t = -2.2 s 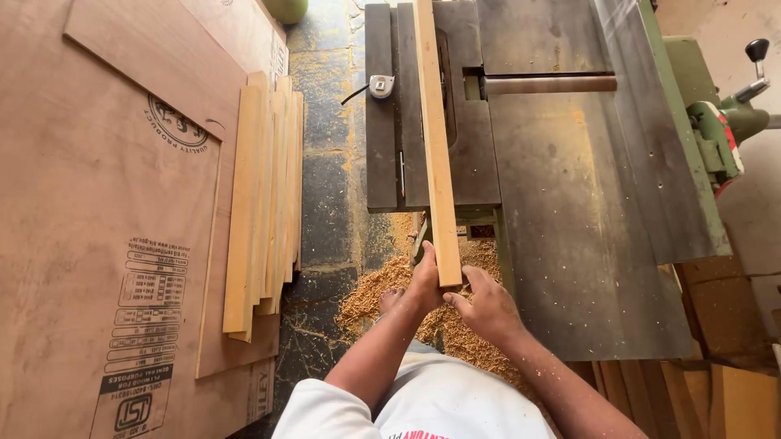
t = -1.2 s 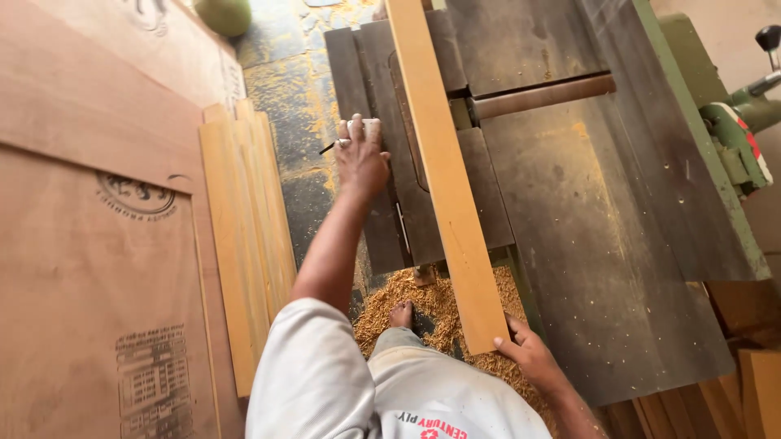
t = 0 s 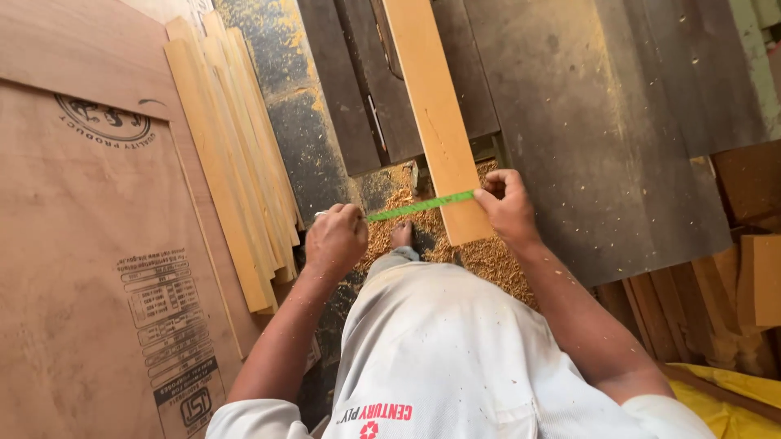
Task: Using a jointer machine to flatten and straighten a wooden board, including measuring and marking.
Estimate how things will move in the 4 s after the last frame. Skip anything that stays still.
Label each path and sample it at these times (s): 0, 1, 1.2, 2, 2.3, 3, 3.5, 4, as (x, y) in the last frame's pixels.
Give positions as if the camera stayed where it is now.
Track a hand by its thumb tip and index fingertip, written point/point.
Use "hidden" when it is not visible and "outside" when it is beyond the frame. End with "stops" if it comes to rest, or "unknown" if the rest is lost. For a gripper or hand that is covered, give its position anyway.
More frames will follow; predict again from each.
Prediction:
long light wooden board: (431, 85) (440, 80) (456, 114) hidden hidden (445, 77) (442, 67) (450, 57)
white and blue tape measure: (342, 221) (312, 153) (291, 65) (264, 29) (295, 31) (346, 34) stops
black and white pencil: (377, 122) (377, 122) (377, 122) (377, 122) (377, 122) (377, 122) (377, 122) (395, 151)
left hand: (360, 219)/(357, 219) (329, 148)/(330, 151) (307, 60)/(309, 62) (280, 24)/(281, 27) (315, 21)/(310, 27) (385, 37)/(361, 19) (407, 188)/(416, 197) (404, 184)/(419, 177)
right hand: (477, 190)/(486, 179) (499, 250)/(500, 232) (538, 318)/(540, 294) unknown

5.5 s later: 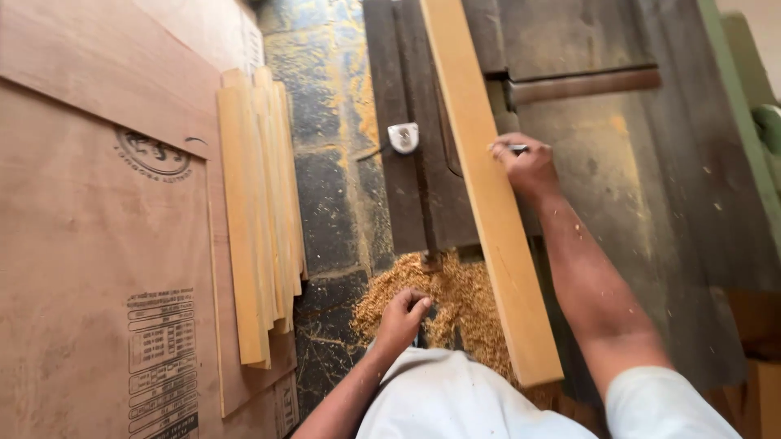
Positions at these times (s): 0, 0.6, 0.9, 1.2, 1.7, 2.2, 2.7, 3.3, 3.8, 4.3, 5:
long light wooden board: (481, 165) (481, 165) (481, 165) (481, 165) (480, 168) (472, 188) (472, 175) (504, 228) (642, 262) (667, 269) (678, 241)
black and white pencil: (511, 148) (514, 115) (515, 118) (536, 211) (553, 357) (545, 393) (543, 384) outside outside outside outside
left hand: (429, 305)/(429, 307) (430, 312)/(431, 312) (423, 300)/(425, 299) (448, 304)/(447, 306) (496, 329)/(497, 325) (488, 325)/(508, 335) (492, 322)/(506, 331) (513, 197)/(517, 200) (696, 246)/(663, 230) (724, 262)/(699, 241) (719, 227)/(694, 202)
right hand: (500, 148)/(495, 147) (503, 112)/(501, 109) (497, 122)/(493, 120) (526, 203)/(520, 199) (516, 353)/(546, 335) (499, 397)/(537, 364) (510, 386)/(537, 354) outside outside outside outside

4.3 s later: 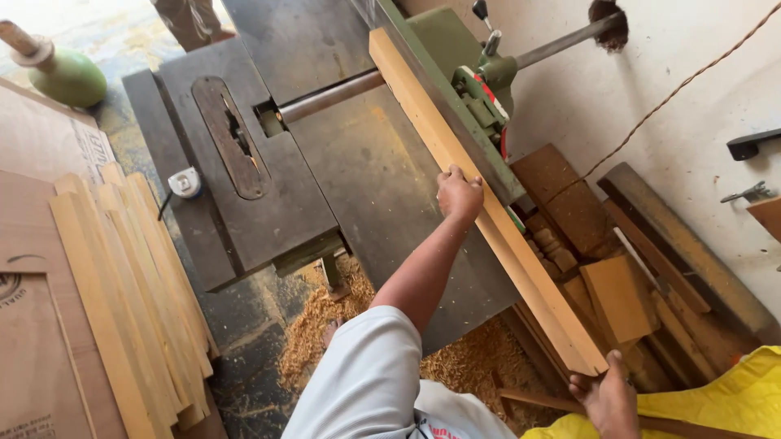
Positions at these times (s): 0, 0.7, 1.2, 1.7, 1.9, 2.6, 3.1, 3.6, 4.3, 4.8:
long light wooden board: (478, 201) (460, 169) (424, 101) (396, 72) (386, 56) (344, 21) (336, 18) outside (227, 142) (211, 208)
white and blue tape measure: (184, 183) (184, 183) (184, 183) (184, 183) (184, 183) (184, 183) (184, 183) (218, 205) (288, 273) (274, 322)
black and white pencil: (568, 390) (590, 334) (522, 237) (482, 181) (468, 163) (402, 76) (376, 45) (344, 3) (338, 264) (325, 294)
left hand: (479, 178)/(458, 171) (460, 153)/(437, 143) (426, 99)/(413, 100) (429, 101)/(413, 98) (428, 101)/(412, 98) (406, 135)/(402, 127) (371, 141)/(373, 135) (246, 167)/(233, 152) (282, 270)/(278, 250) (281, 321)/(279, 300)
right hand: (615, 355)/(594, 363) (573, 341)/(569, 311) (536, 241)/(506, 219) (483, 181)/(470, 171) (472, 162)/(459, 154) (404, 92)/(394, 75) (378, 66)/(370, 48) (338, 17)/(345, 8) (317, 260)/(331, 260) (299, 311)/(312, 294)

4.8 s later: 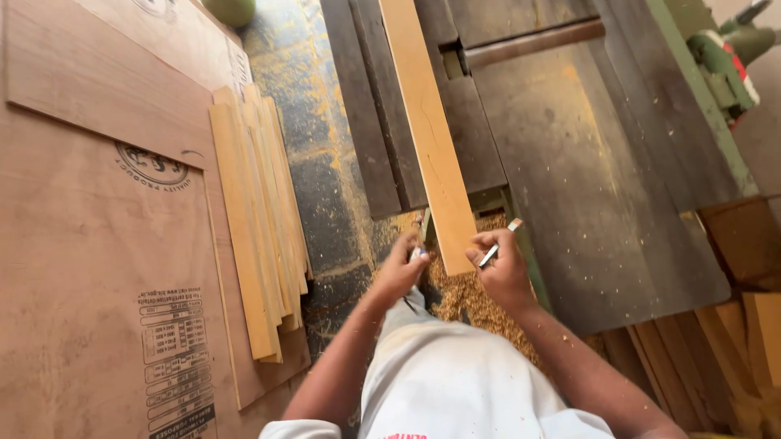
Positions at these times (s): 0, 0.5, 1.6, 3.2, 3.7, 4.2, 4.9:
long light wooden board: (427, 122) (425, 155) (435, 124) (680, 353) (716, 303) (685, 259) (674, 180)
white and blue tape measure: (416, 256) (335, 254) (361, 169) (389, 127) stops
black and white pencil: (498, 245) (490, 227) (514, 266) hidden hidden hidden (780, 414)
left hand: (428, 257)/(421, 236) (350, 249)/(351, 248) (389, 160)/(378, 158) (739, 335)/(707, 308) (714, 246)/(681, 225) (699, 201)/(673, 189) (665, 125)/(643, 115)
right hand: (465, 253)/(480, 241) (465, 227)/(479, 223) (479, 270)/(502, 253) outside unknown

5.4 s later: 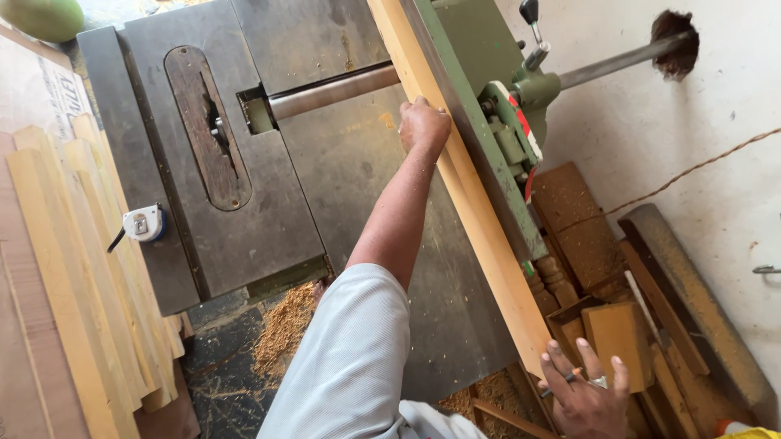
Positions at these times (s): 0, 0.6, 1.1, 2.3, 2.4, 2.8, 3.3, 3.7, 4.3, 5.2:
long light wooden board: (451, 159) (431, 110) (415, 88) (362, 8) (359, 3) outside outside (180, 29) (212, 208) (199, 230)
white and blue tape measure: (143, 223) (143, 223) (143, 223) (147, 223) (150, 225) (153, 216) (160, 220) (148, 232) (258, 355) (273, 369)
black and white pencil: (559, 384) (527, 300) (497, 232) (418, 79) (412, 69) (401, 44) outside (250, 137) (317, 352) (308, 365)
left hand: (442, 114)/(427, 107) (442, 111)/(428, 111) (452, 132)/(436, 128) (193, 221)/(158, 206) (192, 224)/(156, 208) (191, 220)/(164, 203) (196, 225)/(177, 205) (181, 232)/(154, 214) (260, 323)/(277, 311) (282, 337)/(297, 329)
right hand: (545, 381)/(545, 357) (520, 299)/(507, 275) (495, 229)/(483, 218) (413, 90)/(408, 64) (409, 78)/(403, 55) (399, 53)/(393, 32) outside (236, 161)/(245, 146) (293, 359)/(316, 341) (279, 392)/(303, 359)

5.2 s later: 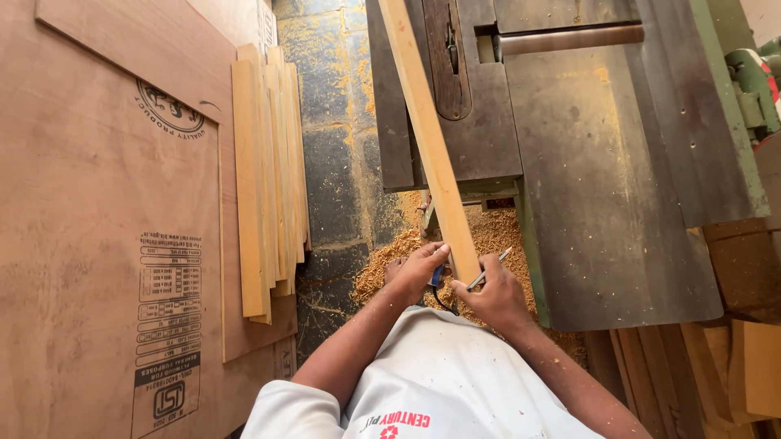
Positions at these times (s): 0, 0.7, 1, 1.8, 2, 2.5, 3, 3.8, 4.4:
long light wooden board: (425, 122) (423, 120) (428, 119) (421, 122) (422, 118) (429, 114) (399, 133) (294, 333) (231, 232)
white and blue tape measure: (434, 271) (444, 269) (442, 260) (454, 239) (453, 238) (445, 241) (382, 301) outside (254, 381)
black and white pencil: (488, 271) (524, 265) (493, 122) (432, 65) (452, 90) (511, 254) (444, 252) (299, 319) (312, 287)
left hand: (445, 247)/(452, 248) (459, 253)/(466, 255) (465, 245)/(465, 248) (479, 237)/(470, 241) (480, 239)/(467, 241) (472, 238)/(455, 239) (400, 293)/(403, 290) outside (242, 361)/(248, 361)
right hand: (454, 285)/(480, 266) (493, 271)/(502, 264) (484, 114)/(472, 114) (416, 69)/(411, 72) (434, 93)/(430, 96) (486, 258)/(495, 238) (425, 253)/(425, 254) (287, 332)/(293, 332) (300, 296)/(311, 300)

